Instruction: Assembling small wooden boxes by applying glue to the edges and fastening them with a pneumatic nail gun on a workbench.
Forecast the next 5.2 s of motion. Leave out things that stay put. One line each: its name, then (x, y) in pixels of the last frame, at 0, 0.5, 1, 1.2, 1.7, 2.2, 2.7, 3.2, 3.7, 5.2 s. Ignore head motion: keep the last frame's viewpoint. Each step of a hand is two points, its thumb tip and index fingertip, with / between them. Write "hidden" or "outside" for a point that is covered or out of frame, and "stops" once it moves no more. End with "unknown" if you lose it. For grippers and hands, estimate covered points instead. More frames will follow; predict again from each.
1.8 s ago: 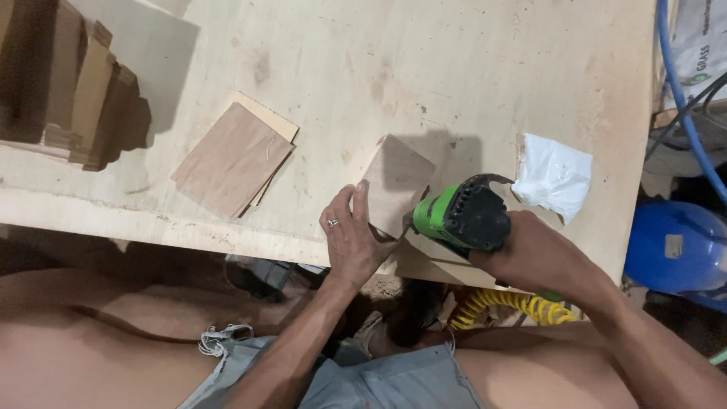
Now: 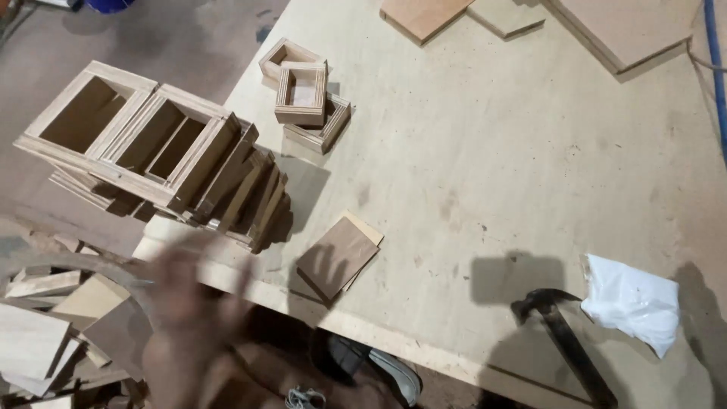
small open plywood box frame: (166, 139) (168, 141) (88, 181) (363, 249) (452, 292) (452, 292) (437, 297) (422, 302) (383, 366) (379, 298)
plastic bag of white glue: (632, 302) (632, 302) (632, 302) (632, 302) (616, 290) (609, 293) (617, 279) (505, 300) (473, 328) (611, 336)
left hand: (250, 257)/(215, 237) (201, 179)/(172, 169) (103, 256)/(144, 244) (295, 251)/(339, 271) (381, 288)/(388, 281) (432, 347)/(387, 291) (439, 341)/(391, 280) (425, 344)/(371, 277) (341, 314)/(385, 301) outside/(427, 330)

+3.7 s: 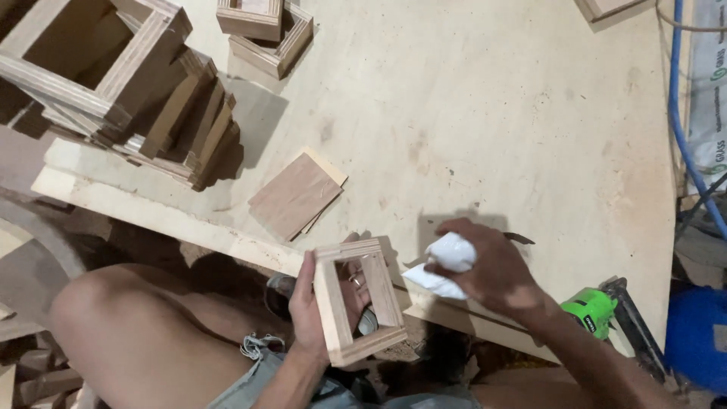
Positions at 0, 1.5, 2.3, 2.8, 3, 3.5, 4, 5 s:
small open plywood box frame: (358, 300) (356, 232) (356, 232) (382, 267) (398, 278) (411, 288) (416, 314) (398, 309)
plastic bag of white glue: (445, 265) (578, 279) (520, 349) (528, 311) (531, 321) (492, 316) (526, 301) (560, 323)
left hand: (312, 249)/(359, 237) (462, 379)/(404, 265) (415, 278)/(371, 234) (351, 249)/(393, 250) (374, 257)/(413, 267) (396, 260)/(432, 285) (400, 281)/(435, 293) (364, 284)/(423, 287)
right hand: (431, 265)/(436, 227) (599, 325)/(601, 262) (522, 328)/(497, 322) (450, 350)/(473, 298) (422, 359)/(458, 316) (408, 345)/(448, 323) (440, 315)/(475, 301) (464, 306)/(503, 310)

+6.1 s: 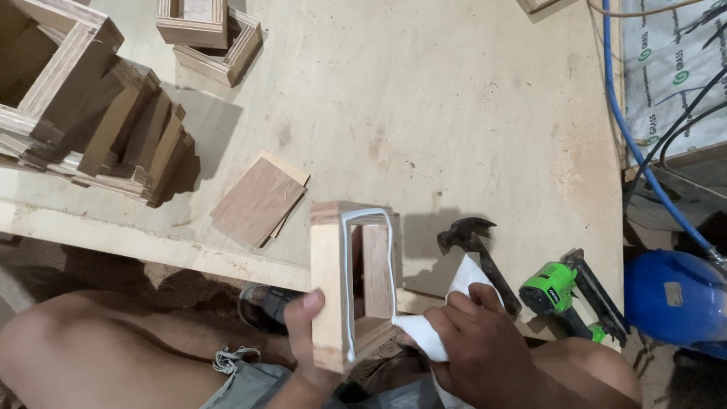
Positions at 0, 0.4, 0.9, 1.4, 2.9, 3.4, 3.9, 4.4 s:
small open plywood box frame: (353, 285) (332, 298) (326, 291) (354, 237) (375, 217) stops
plastic bag of white glue: (449, 318) (434, 325) (433, 317) (460, 273) (549, 196) stops
thin brown plywood panel: (258, 202) (258, 202) (258, 202) (258, 202) (336, 261) (376, 288) (370, 283) (376, 262)
left hand: (316, 297)/(362, 269) (327, 349)/(358, 296) (316, 337)/(345, 282) (313, 239)/(362, 218) (292, 239)/(363, 257) (335, 274)/(327, 221) (347, 264)/(327, 224) (349, 272)/(335, 216)
right hand: (427, 344)/(432, 325) (421, 369)/(422, 345) (393, 348)/(417, 336) (457, 265)/(439, 240) (431, 247)/(426, 240) (431, 299)/(425, 299) (408, 322)/(409, 288) (405, 323)/(417, 281)

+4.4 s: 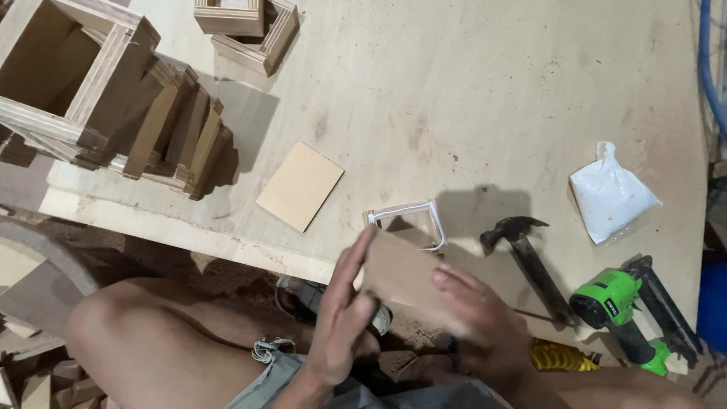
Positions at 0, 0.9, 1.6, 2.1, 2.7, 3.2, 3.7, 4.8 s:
small open plywood box frame: (406, 227) (406, 227) (406, 227) (411, 239) (429, 241) (445, 243) (448, 241) (382, 243)
thin brown plywood panel: (411, 282) (420, 313) (410, 261) (408, 235) (409, 240) (420, 243) (420, 242) (394, 246)
left hand: (382, 294)/(368, 228) (372, 287)/(356, 240) (406, 303)/(377, 229) (387, 275)/(376, 209) (387, 304)/(406, 209) (390, 280)/(403, 216) (400, 294)/(411, 196) (383, 288)/(401, 210)
right hand: (440, 344)/(455, 298) (419, 353)/(442, 265) (434, 291)/(419, 229) (426, 265)/(415, 208) (418, 294)/(435, 215) (412, 280)/(424, 217) (407, 284)/(426, 214) (402, 285)/(418, 215)

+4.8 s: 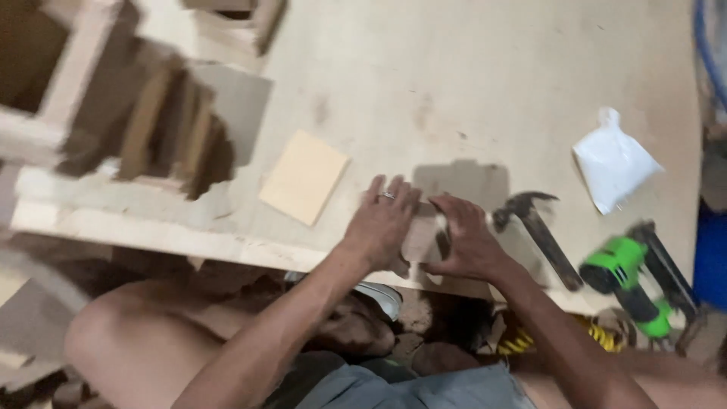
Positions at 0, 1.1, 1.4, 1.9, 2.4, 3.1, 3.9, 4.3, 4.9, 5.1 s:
green pneumatic nail gun: (630, 274) (630, 274) (630, 274) (630, 274) (633, 272) (687, 248) (493, 201) (491, 200) (481, 251) (480, 253)
small open plywood box frame: (418, 236) (455, 230) (450, 230) (448, 231) (436, 228) (427, 229) (417, 231) (419, 231) (414, 234) (414, 234)
left hand: (405, 277)/(418, 196) (408, 268)/(418, 203) (409, 268)/(417, 204) (406, 268)/(417, 205) stops
right hand: (421, 272)/(432, 200) (436, 267)/(443, 205) (434, 266)/(442, 205) (434, 268)/(442, 204) (640, 279)/(657, 237) (676, 275)/(691, 263) (511, 231)/(524, 228) (507, 230)/(518, 227) (508, 288)/(518, 279) (508, 288)/(512, 276)

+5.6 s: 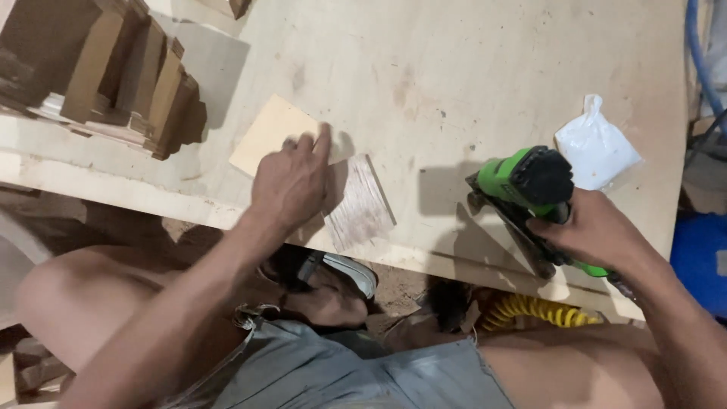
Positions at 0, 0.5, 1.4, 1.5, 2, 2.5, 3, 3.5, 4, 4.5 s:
green pneumatic nail gun: (532, 195) (527, 207) (478, 191) (464, 185) (446, 178) (438, 174) (433, 198) (423, 206) (428, 195) (419, 222)
small open plywood box frame: (354, 204) (370, 198) (366, 199) (364, 199) (360, 199) stops
thin brown plywood panel: (354, 203) (371, 197) (366, 197) (364, 198) (360, 198) stops
left hand: (335, 160)/(336, 130) (352, 230)/(398, 178) (353, 233)/(379, 183) (351, 233)/(379, 182) (350, 230)/(382, 177) (349, 229)/(382, 177) (359, 230)/(384, 170) (361, 239)/(384, 171) (362, 238)/(385, 172) (349, 229)/(380, 181)
right hand: (532, 224)/(529, 191) (525, 239)/(529, 222) (475, 225)/(472, 207) (466, 219)/(464, 204) (456, 210)/(464, 213) (453, 213)/(461, 220) (448, 238)/(456, 238) (440, 244)/(458, 243) (447, 237)/(464, 230) (438, 257)/(449, 258)

